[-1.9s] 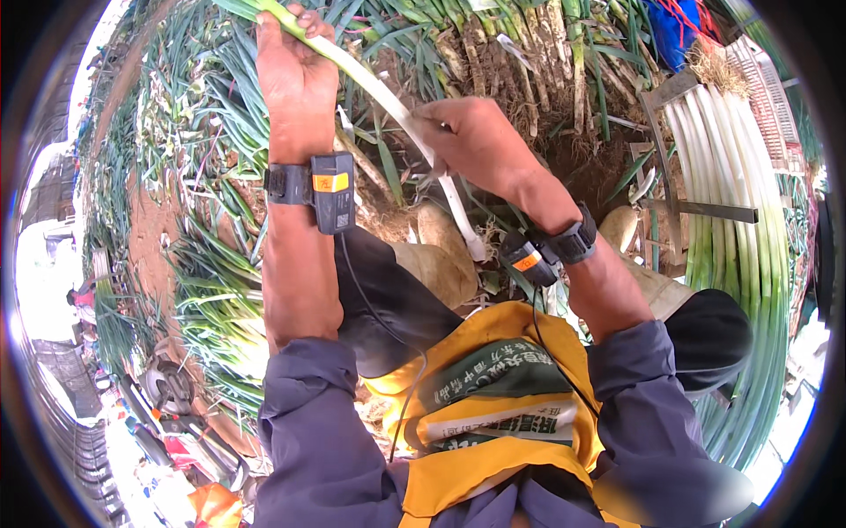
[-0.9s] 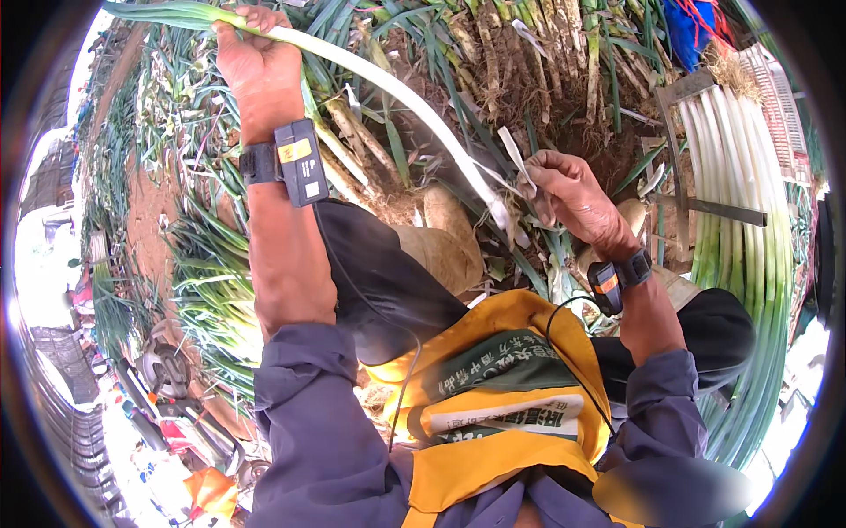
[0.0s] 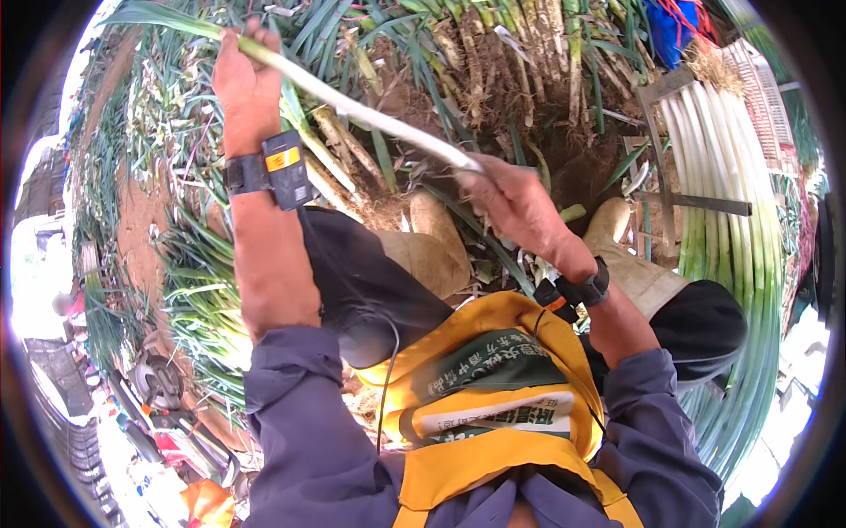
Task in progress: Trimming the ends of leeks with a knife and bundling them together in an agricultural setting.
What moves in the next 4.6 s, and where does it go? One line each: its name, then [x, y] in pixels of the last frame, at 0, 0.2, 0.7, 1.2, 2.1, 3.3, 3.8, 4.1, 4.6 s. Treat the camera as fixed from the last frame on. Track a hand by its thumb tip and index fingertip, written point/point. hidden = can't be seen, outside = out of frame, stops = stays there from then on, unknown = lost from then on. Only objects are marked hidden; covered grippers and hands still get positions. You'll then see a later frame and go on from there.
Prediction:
slender leek with white stalk: [324, 92] [258, 125] [252, 108] [298, 85] [309, 92] [379, 66] [380, 93] [354, 100] [322, 99]
left hand: [235, 32]/[242, 30] [174, 92]/[181, 92] [163, 94]/[178, 86] [201, 66]/[215, 62] [222, 39]/[242, 27] outside outside [248, 3]/[271, 4] [218, 27]/[247, 6]
right hand: [466, 183]/[458, 159] [451, 219]/[446, 200] [431, 124]/[428, 103] [455, 148]/[456, 143] [462, 173]/[460, 163] [367, 41]/[377, 36] [472, 152]/[480, 159] [496, 234]/[503, 235] [508, 227]/[510, 205]

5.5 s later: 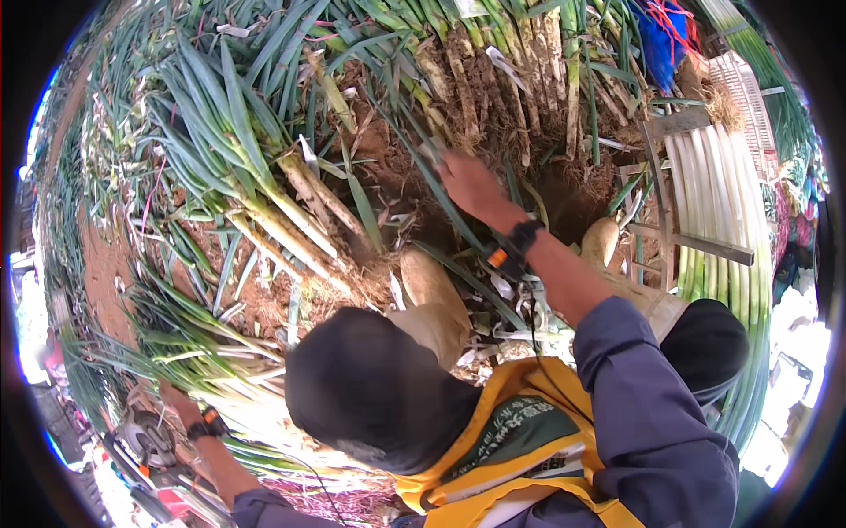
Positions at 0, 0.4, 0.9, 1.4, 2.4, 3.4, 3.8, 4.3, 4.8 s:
slender leek with white stalk: [205, 379] [238, 319] hidden hidden hidden hidden hidden hidden hidden
thick leek with broad green leaves: [428, 108] [438, 104] [435, 185] [597, 259] [405, 93] [472, 206] [407, 160] [373, 135] [451, 146]
left hand: [170, 363]/[169, 359] [221, 325]/[223, 320] [302, 206]/[311, 204] [417, 103]/[424, 130] [289, 6]/[299, 2] [412, 2]/outside [329, 15]/[322, 10] [194, 44]/[256, 11] [312, 8]/outside
right hand: [450, 171]/[453, 156] [445, 128]/[451, 114] [441, 199]/[446, 198] [582, 254]/[566, 251] [530, 270]/[531, 263] [467, 146]/[491, 135] [513, 223]/[517, 200] [533, 219]/[538, 215] [470, 165]/[473, 141]

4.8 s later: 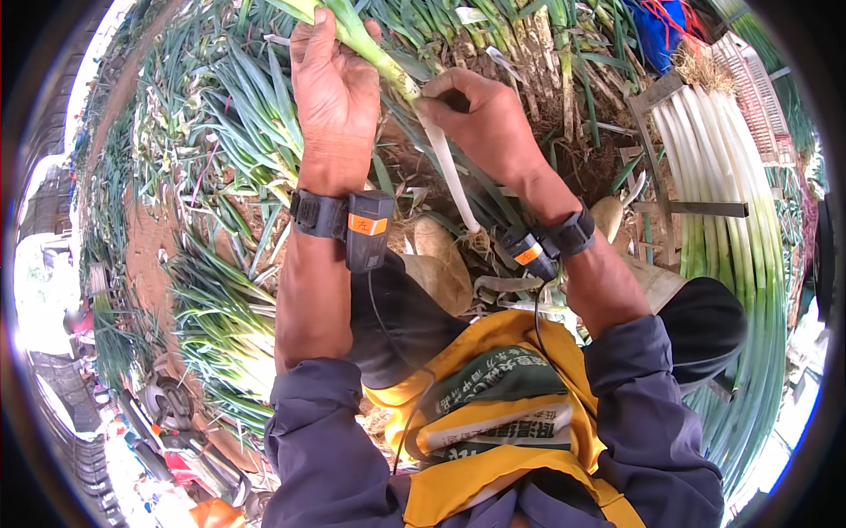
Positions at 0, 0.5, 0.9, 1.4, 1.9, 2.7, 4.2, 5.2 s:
thick leek with broad green leaves: [412, 98] [431, 97] [418, 110] [373, 107] [405, 112] [397, 99] [397, 116] [377, 119]
left hand: [320, 20]/[326, 13] [355, 18]/[331, 16] [350, 10]/[326, 5] [302, 15]/[286, 0] [297, 16]/[311, 8] [292, 20]/[294, 14] [290, 16]/[314, 4] [266, 23]/[282, 22]
right hand: [427, 109]/[429, 95] [452, 90]/[457, 75] [434, 154]/[432, 142] [516, 205]/[519, 202] [453, 133]/[447, 119] [426, 135]/[431, 116] [457, 138]/[456, 134] [470, 193]/[472, 184]

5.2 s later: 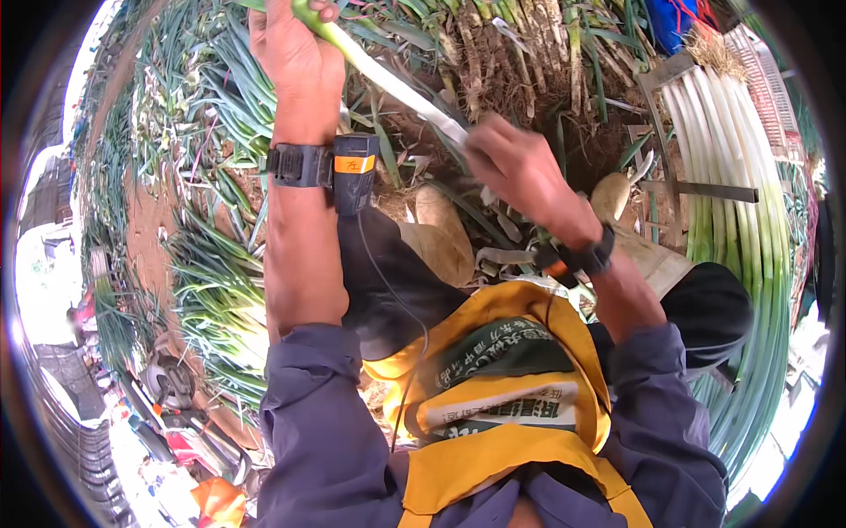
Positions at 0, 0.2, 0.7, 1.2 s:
thick leek with broad green leaves: [381, 77] [382, 78] [349, 79] [213, 180]
left hand: outside outside [214, 44]/[238, 39] [164, 188]/[137, 179]
right hand: [476, 156]/[479, 147] [550, 232]/[555, 227] [518, 176]/[498, 187] [526, 215]/[529, 211]

